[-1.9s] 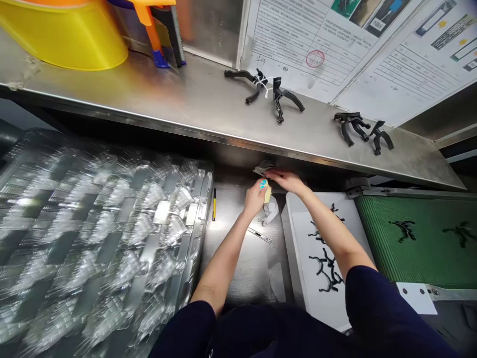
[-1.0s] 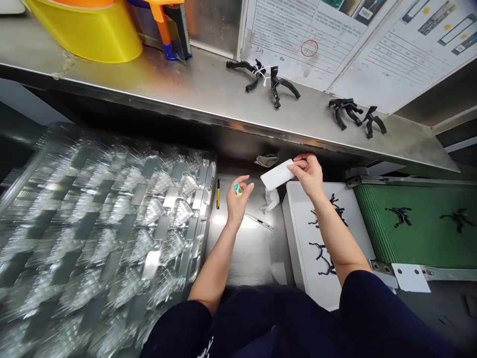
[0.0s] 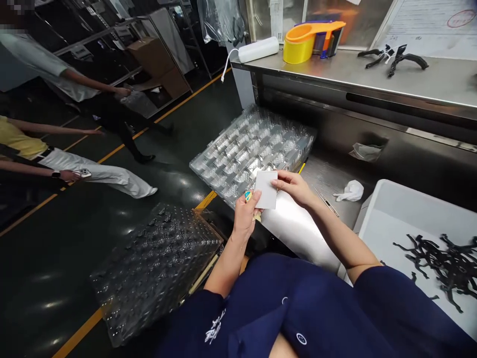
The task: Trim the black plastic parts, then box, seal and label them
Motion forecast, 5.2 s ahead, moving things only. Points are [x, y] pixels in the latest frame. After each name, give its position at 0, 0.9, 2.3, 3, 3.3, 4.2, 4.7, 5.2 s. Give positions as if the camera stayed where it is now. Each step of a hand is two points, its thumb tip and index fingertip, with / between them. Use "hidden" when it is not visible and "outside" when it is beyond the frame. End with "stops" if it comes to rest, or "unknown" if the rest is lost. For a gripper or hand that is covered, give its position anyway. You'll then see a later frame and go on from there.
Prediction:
strip of teal labels: [266, 189] [283, 187] [305, 193] [309, 202] [315, 200] [309, 197] [335, 210] [341, 204]
yellow sheet of blue dot stickers: [251, 202] [258, 189] [279, 203] [282, 212] [282, 200] [280, 163] [301, 175] [297, 196]
left hand: [262, 190]/[258, 202] [272, 191]/[271, 190] [290, 202]/[282, 203] [295, 213]/[293, 205] [293, 203]/[302, 196] [288, 161]/[283, 176] [307, 177]/[308, 188] [310, 208]/[310, 205]
right hand: [270, 182]/[265, 179] [279, 166]/[278, 171] [323, 180]/[321, 177] [321, 195]/[318, 184] [324, 192]/[326, 184] [362, 223]/[376, 217] [390, 220]/[405, 216] [396, 182]/[394, 182]

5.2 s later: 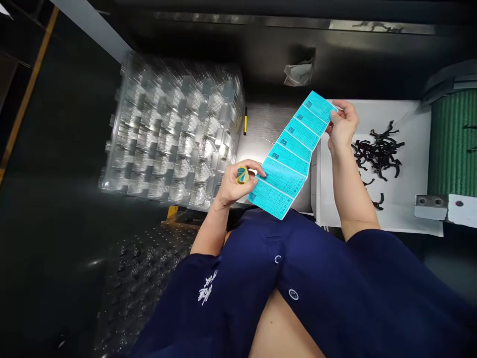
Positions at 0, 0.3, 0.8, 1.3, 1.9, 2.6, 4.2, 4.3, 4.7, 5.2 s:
strip of teal labels: [292, 153] [262, 180] [254, 148] [240, 165] [243, 173] [249, 166] [232, 141] [240, 148] [182, 143] [186, 132]
yellow sheet of blue dot stickers: [242, 175] [239, 170] [200, 158] [208, 171] [211, 172] [219, 172] hidden hidden hidden [123, 116]
left hand: [262, 183]/[262, 178] [246, 180]/[256, 178] [207, 136]/[223, 133] [231, 164]/[219, 183] [231, 165]/[216, 186] [242, 170]/[239, 171] unknown
right hand: [332, 102]/[331, 102] [291, 128]/[294, 115] [268, 143]/[272, 151] [254, 149]/[260, 163] [258, 153]/[257, 165] [264, 146]/[265, 160] [232, 164]/[229, 131] [235, 172]/[227, 149] [249, 194]/[245, 185] [255, 192]/[253, 183]

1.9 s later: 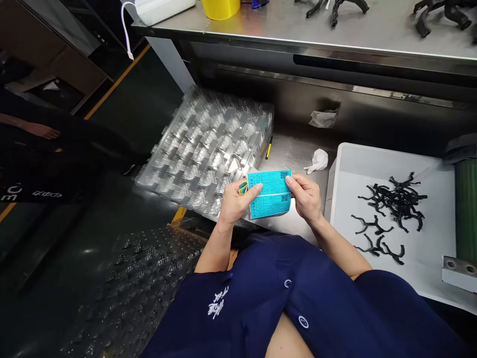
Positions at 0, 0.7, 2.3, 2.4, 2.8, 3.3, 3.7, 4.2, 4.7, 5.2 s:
strip of teal labels: [269, 193] [275, 188] [262, 164] [270, 171] [225, 160] [230, 152] [235, 147] [251, 147] [256, 148] [262, 144]
yellow sheet of blue dot stickers: [243, 187] [248, 188] hidden hidden hidden [187, 133] [191, 121] [205, 112] [219, 103] [232, 101]
left hand: [262, 185]/[244, 199] [269, 190]/[264, 191] unknown
right hand: [286, 179]/[282, 188] [292, 174]/[289, 186] [259, 184]/[261, 156] [262, 191]/[257, 170] [268, 213]/[265, 204] [276, 212]/[273, 204] [282, 215]/[278, 205] [282, 221]/[281, 209] [281, 221]/[282, 211] [279, 213]/[283, 207]

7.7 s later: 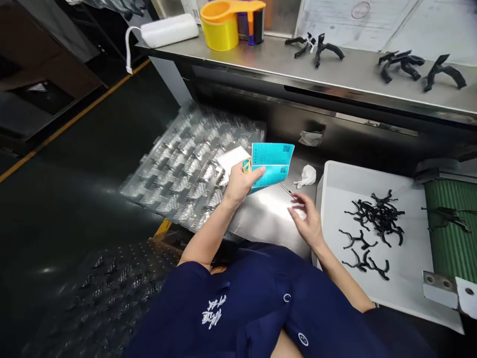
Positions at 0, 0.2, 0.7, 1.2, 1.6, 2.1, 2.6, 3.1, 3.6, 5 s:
strip of teal labels: [267, 165] [285, 189] [285, 222] [275, 232] [278, 227] [279, 231] [275, 229] [275, 233] [272, 221] [282, 205]
yellow sheet of blue dot stickers: [246, 166] [266, 188] [282, 200] [304, 184] [284, 195] [289, 201] [287, 208] [285, 213] [291, 224] hidden
left hand: [268, 170]/[265, 164] [286, 191]/[278, 192] [293, 210]/[289, 205] [282, 221]/[280, 220] [278, 218]/[282, 214] [276, 220]/[278, 204] [279, 217]/[276, 197] [280, 219]/[277, 214] [277, 209]/[275, 210] [278, 203]/[272, 210]
right hand: [287, 211]/[291, 197] [304, 197]/[305, 186] [294, 192]/[290, 195] [322, 188]/[323, 186] [288, 204]/[287, 192] [298, 195]/[294, 191] [296, 201]/[285, 198] [291, 207]/[285, 211] [292, 212]/[286, 215] [273, 192]/[277, 195]

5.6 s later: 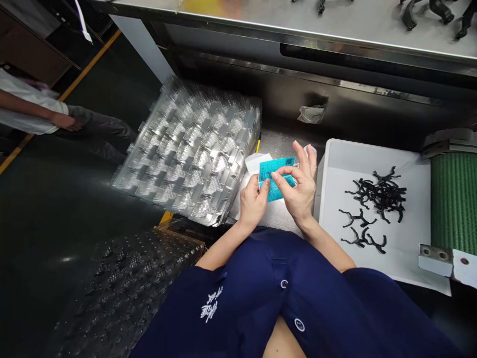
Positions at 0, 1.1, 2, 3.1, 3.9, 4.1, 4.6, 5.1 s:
strip of teal labels: [275, 177] [273, 175] [270, 180] [268, 189] [265, 192] [264, 190] [266, 192] [260, 188]
left hand: [270, 179]/[267, 186] [270, 178]/[266, 188] [259, 175]/[262, 180] [269, 194]/[270, 197] [269, 197]/[260, 204] [269, 197]/[259, 204] [271, 193]/[261, 203] [259, 181]/[256, 192]
right hand: [273, 174]/[274, 179] [269, 171]/[271, 176] [294, 167]/[295, 156] [271, 190]/[269, 186] [273, 191]/[266, 191] [274, 193]/[267, 190] [276, 187]/[268, 185] [297, 135]/[293, 133]

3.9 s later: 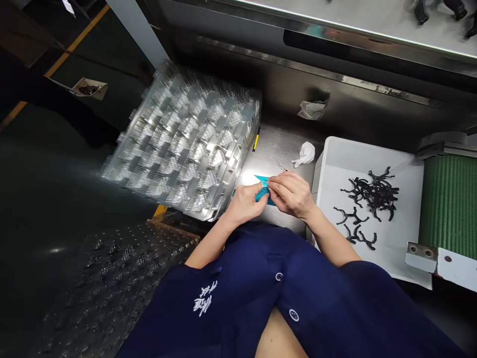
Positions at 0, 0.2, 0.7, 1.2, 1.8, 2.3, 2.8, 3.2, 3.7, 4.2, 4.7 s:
strip of teal labels: [262, 189] [261, 187] [263, 188] [258, 184] [248, 172] [250, 170] [246, 155] [250, 146] [247, 145] [239, 161] [234, 283]
white sheet of green stickers: [312, 109] [312, 109] [312, 109] [312, 109] [312, 109] [311, 107] [315, 100] [269, 178] [257, 179] [265, 197] [289, 282]
left hand: [266, 194]/[256, 201] [266, 194]/[256, 201] [268, 190]/[258, 199] [257, 177]/[253, 188] [245, 162]/[249, 166] [246, 158]/[250, 161] [243, 151]/[245, 153] [246, 148]/[249, 146] [255, 164]/[253, 157] [242, 179]/[242, 170] [248, 319]/[242, 292]
right hand: [270, 188]/[263, 187] [271, 189]/[264, 186] [274, 184]/[266, 181] [297, 131]/[292, 129] [327, 97]/[326, 96] [325, 96]/[323, 98] [322, 92]/[324, 96] [267, 152]/[273, 155] [254, 160]/[265, 162] [262, 184]/[261, 183] [279, 277]/[260, 249]

